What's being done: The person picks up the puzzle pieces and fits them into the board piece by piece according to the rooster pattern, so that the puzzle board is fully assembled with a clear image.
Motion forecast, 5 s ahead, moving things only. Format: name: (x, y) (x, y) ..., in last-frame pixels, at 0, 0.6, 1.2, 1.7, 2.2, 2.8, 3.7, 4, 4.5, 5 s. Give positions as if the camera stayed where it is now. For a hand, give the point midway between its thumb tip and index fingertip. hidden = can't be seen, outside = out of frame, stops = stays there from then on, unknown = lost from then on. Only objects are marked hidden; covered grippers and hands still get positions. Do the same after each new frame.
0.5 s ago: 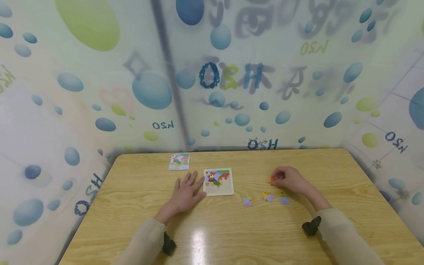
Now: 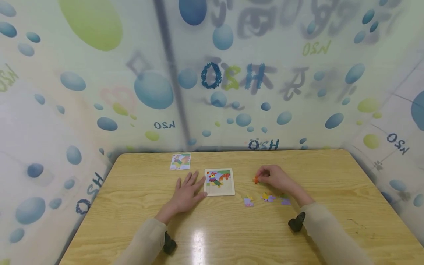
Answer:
orange rooster tail puzzle piece: (257, 180) (232, 179) (224, 180) stops
right hand: (254, 178) (230, 177) (221, 180) (222, 180) (222, 179) (221, 180) (223, 179) (234, 176) (244, 196) (244, 199)

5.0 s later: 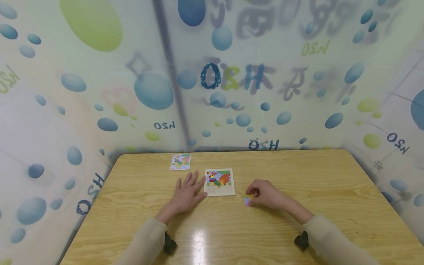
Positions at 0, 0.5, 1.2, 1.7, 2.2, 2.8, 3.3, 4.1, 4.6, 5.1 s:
lavender corner puzzle piece: (248, 201) (247, 200) (226, 191) (215, 187) (212, 189) stops
right hand: (244, 199) (242, 199) (222, 187) (212, 183) (209, 186) (207, 186) (207, 187) (217, 187) (248, 188) (265, 192)

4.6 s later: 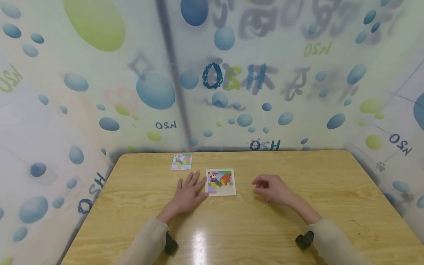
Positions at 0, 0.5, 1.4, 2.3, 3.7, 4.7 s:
yellow and lavender puzzle piece: (270, 200) (270, 200) (268, 197) (246, 195) (219, 188) (219, 189)
right hand: (250, 188) (266, 193) (262, 197) (240, 193) (214, 187) (214, 189)

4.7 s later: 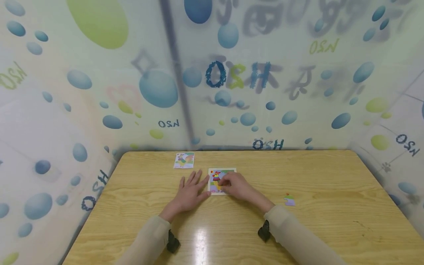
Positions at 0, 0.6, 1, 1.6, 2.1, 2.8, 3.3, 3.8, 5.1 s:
green and lavender puzzle piece: (290, 201) (290, 201) (290, 201) (290, 201) (289, 200) (271, 196) (246, 191) (232, 188) (230, 188)
right hand: (216, 188) (225, 188) (258, 188) (285, 198) (284, 199) (267, 192) (243, 187) (230, 185) (226, 186)

